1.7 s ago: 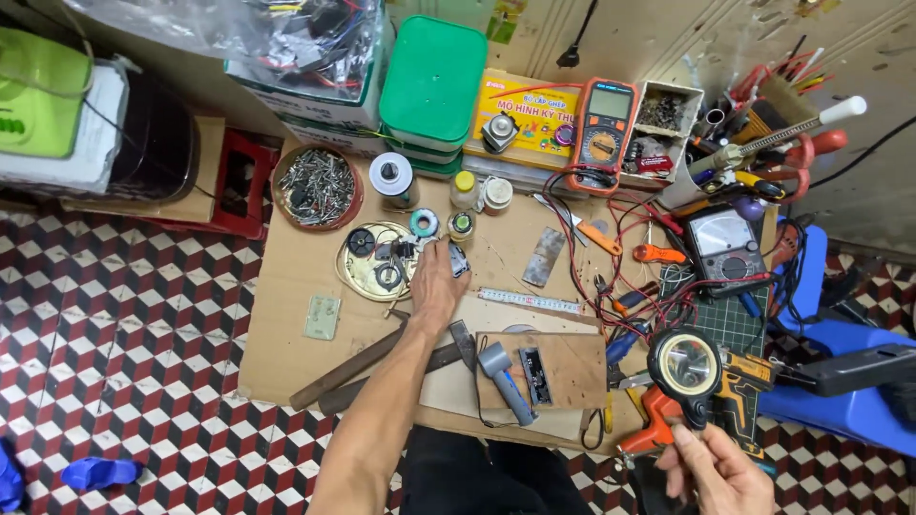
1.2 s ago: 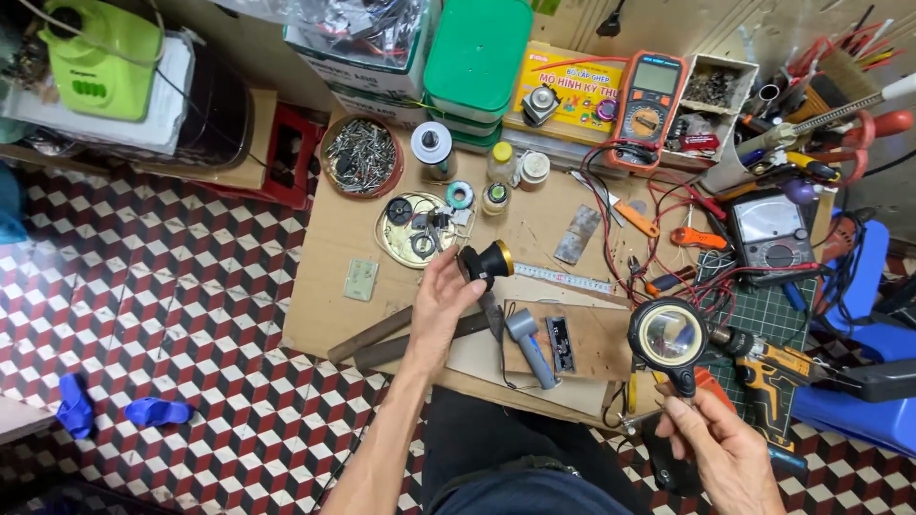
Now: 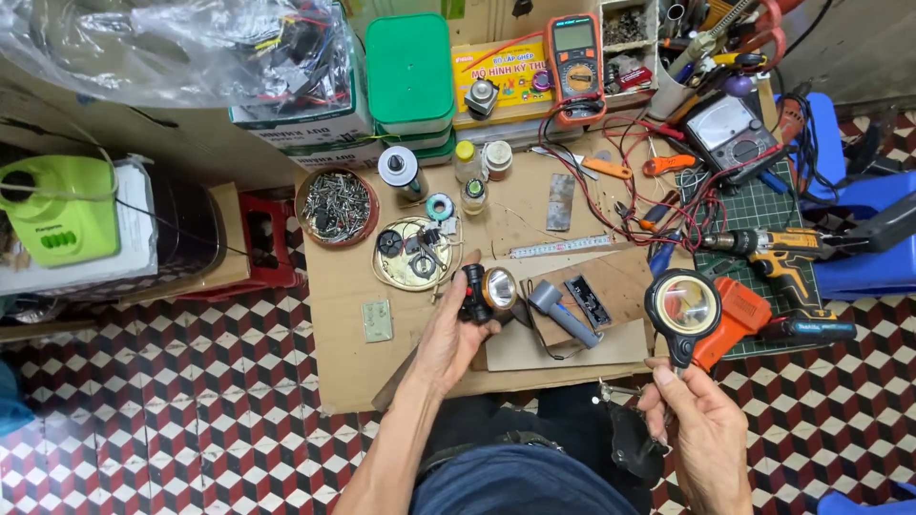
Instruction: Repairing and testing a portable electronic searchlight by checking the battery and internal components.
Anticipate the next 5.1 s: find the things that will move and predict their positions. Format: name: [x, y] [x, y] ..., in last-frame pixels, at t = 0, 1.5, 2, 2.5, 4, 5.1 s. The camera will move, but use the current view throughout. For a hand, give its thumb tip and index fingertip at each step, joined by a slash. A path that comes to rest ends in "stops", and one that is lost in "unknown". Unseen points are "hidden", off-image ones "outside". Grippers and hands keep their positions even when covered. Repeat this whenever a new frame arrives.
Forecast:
black headlamp with gold rim: [485, 292] [487, 290] [536, 302] [528, 303] [520, 295] [519, 293]
magnifying glass on clip stand: [683, 305] [659, 312] [643, 305] [611, 296] [587, 296] [584, 297]
left hand: [458, 275]/[477, 257] [484, 295]/[463, 249] [552, 321]/[531, 267] [544, 322]/[519, 275] [536, 309]/[512, 275] [532, 304]/[510, 274]
right hand: [666, 371]/[649, 364] [647, 375]/[627, 374] [630, 362]/[621, 352] [608, 355]/[603, 344] [592, 353]/[589, 339] [590, 353]/[588, 336]

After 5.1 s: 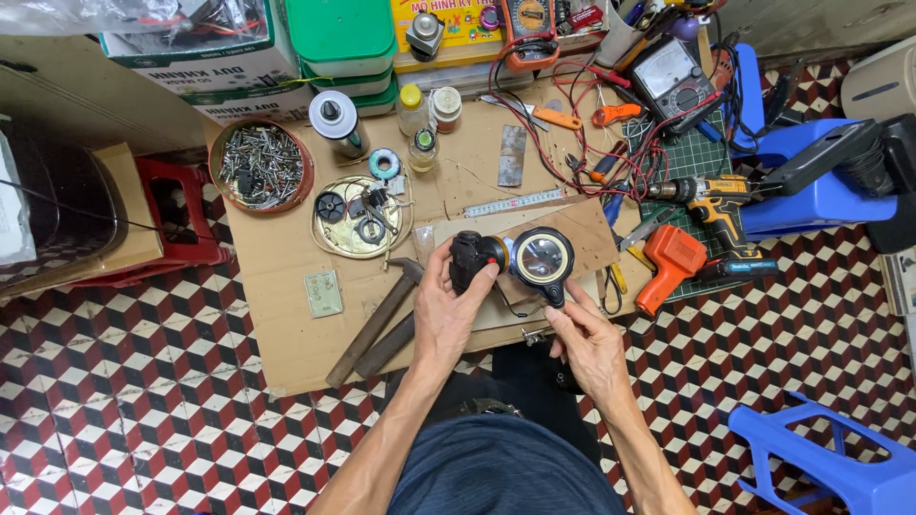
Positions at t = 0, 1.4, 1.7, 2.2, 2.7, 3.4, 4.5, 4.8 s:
black headlamp with gold rim: [477, 259] [480, 259] [477, 257] [477, 257] [475, 257] [473, 256] [418, 264] [398, 307]
magnifying glass on clip stand: [541, 257] [537, 250] [540, 251] [539, 251] [539, 252] [541, 253] [802, 20] outside
left hand: [492, 269]/[465, 239] [500, 272]/[469, 233] [494, 269]/[463, 235] [493, 268]/[463, 236] [493, 268]/[464, 238] [484, 265]/[462, 241] [429, 268]/[407, 257] [406, 306]/[387, 302]
right hand: [550, 314]/[547, 297] [549, 313]/[543, 298] [550, 314]/[544, 298] [548, 314]/[543, 298] [549, 314]/[543, 297] [548, 314]/[542, 297] [712, 144]/[697, 160] [623, 95]/[611, 103]

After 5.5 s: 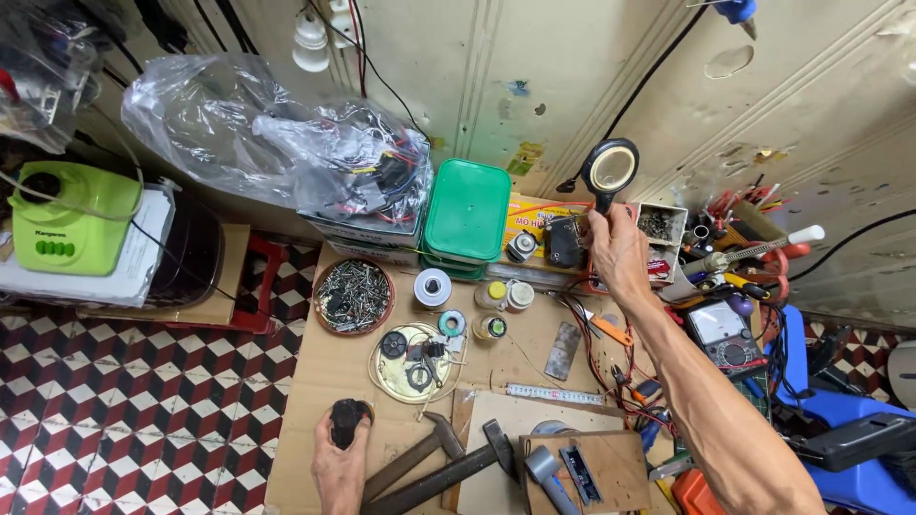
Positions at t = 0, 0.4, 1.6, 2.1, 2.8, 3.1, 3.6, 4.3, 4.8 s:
black headlamp with gold rim: [349, 421] [372, 413] [416, 369] [660, 121] outside outside hidden hidden hidden
magnifying glass on clip stand: [611, 167] [601, 138] [634, 184] stops
left hand: [366, 419]/[336, 410] [385, 413]/[356, 404] [430, 382]/[426, 369] [688, 16]/[652, 72] outside unknown
right hand: [594, 212]/[592, 220] [585, 186]/[583, 195] [621, 234]/[627, 211] unknown

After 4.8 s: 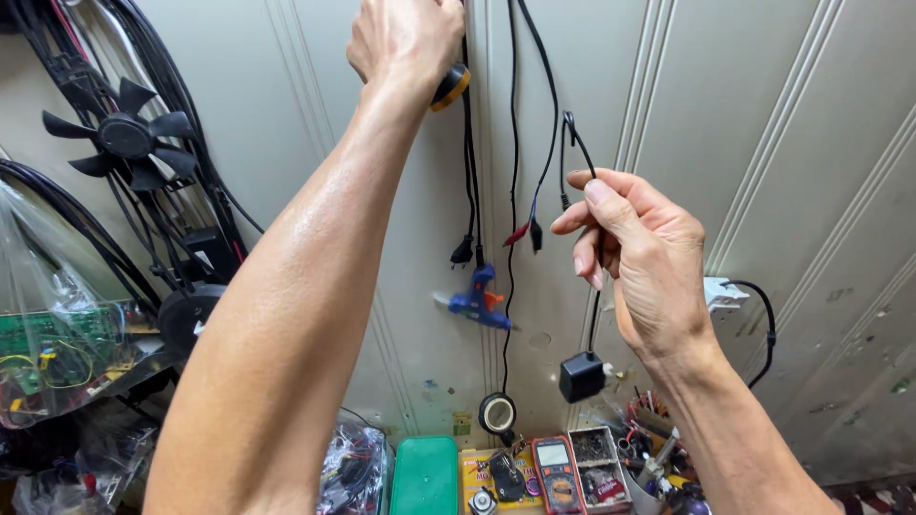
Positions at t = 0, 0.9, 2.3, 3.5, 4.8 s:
black headlamp with gold rim: [449, 83] outside outside outside outside
black power adapter with cord: [581, 376] [523, 498] outside outside outside
left hand: [441, 17]/[429, 27] [516, 503]/[535, 495] outside outside outside
right hand: [602, 185]/[577, 179] outside outside outside outside/[608, 513]

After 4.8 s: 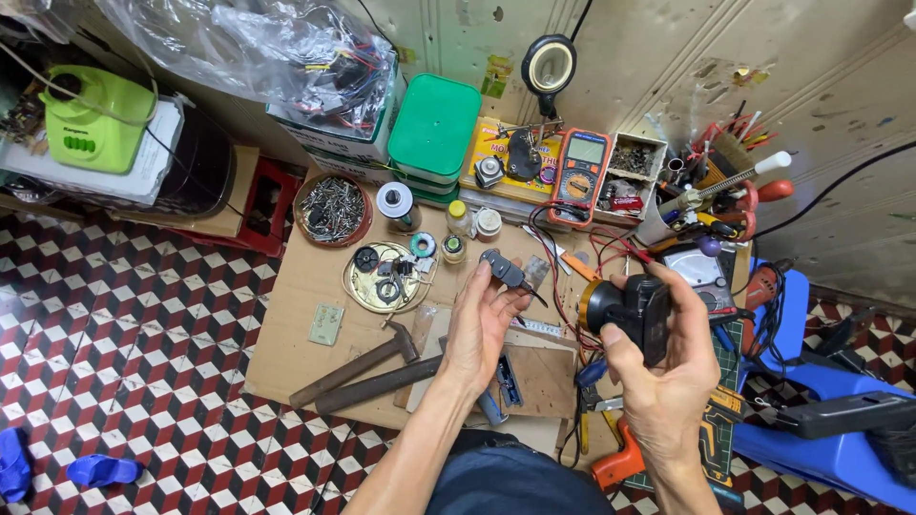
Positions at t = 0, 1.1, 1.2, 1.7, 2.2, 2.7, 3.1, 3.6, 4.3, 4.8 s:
black headlamp with gold rim: [627, 313] [587, 342] [583, 339] [704, 400] [659, 376] [639, 358] [665, 387] [678, 394] [619, 432] [610, 436]
black power adapter with cord: [502, 269] [511, 271] [508, 267] [583, 292] [680, 329] [669, 311] [712, 384] [776, 380] [768, 281] [747, 284]
left hand: [481, 268]/[502, 263] [487, 264]/[511, 267] [484, 264]/[500, 275] [549, 280]/[567, 276] [663, 333]/[654, 307] [633, 292]/[639, 307] [693, 364]/[676, 367] [727, 355]/[692, 350] [608, 406]/[613, 392] [599, 418]/[605, 397]
right hand: [611, 328]/[656, 268] [556, 364]/[607, 299] [558, 360]/[608, 299] [706, 409]/[728, 383] [716, 378]/[684, 338] [686, 390]/[698, 362] [727, 380]/[662, 372] [788, 370]/[747, 350] [759, 286]/[765, 274] [738, 281]/[750, 291]

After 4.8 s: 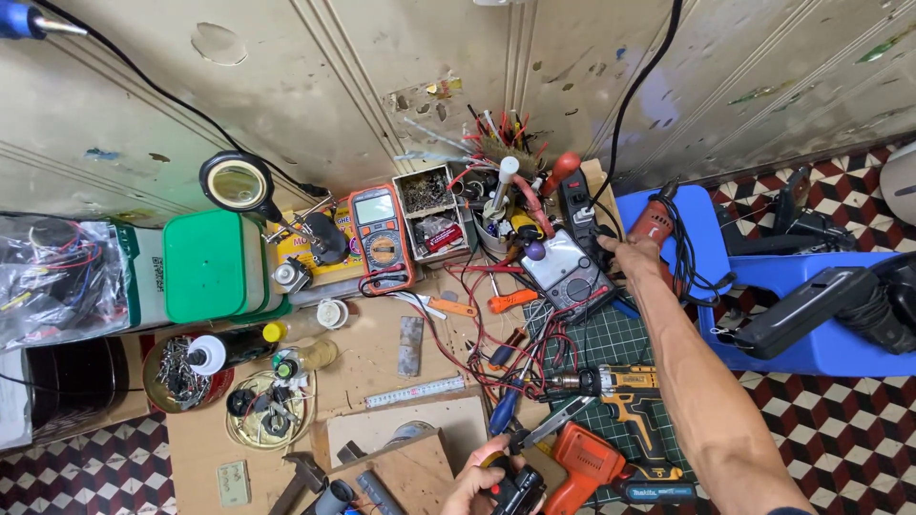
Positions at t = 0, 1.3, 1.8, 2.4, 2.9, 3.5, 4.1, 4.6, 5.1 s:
black headlamp with gold rim: [515, 486] [508, 475] [512, 461] [422, 464] [419, 474] [447, 455] [510, 385] [526, 369] [533, 363]
left hand: [494, 476]/[504, 441] [486, 450]/[496, 433] [488, 460]/[499, 426] [400, 465]/[416, 431] [395, 467]/[420, 442] [423, 451]/[445, 429] [525, 406]/[505, 366] [543, 393]/[529, 350] [550, 387]/[525, 342]
right hand: [601, 240]/[621, 240] [592, 237]/[611, 230] [584, 245]/[602, 241] [555, 359]/[551, 346] [560, 409]/[553, 394] [579, 410]/[578, 404] [560, 395]/[558, 378] [563, 392]/[563, 382] [565, 382]/[564, 379]

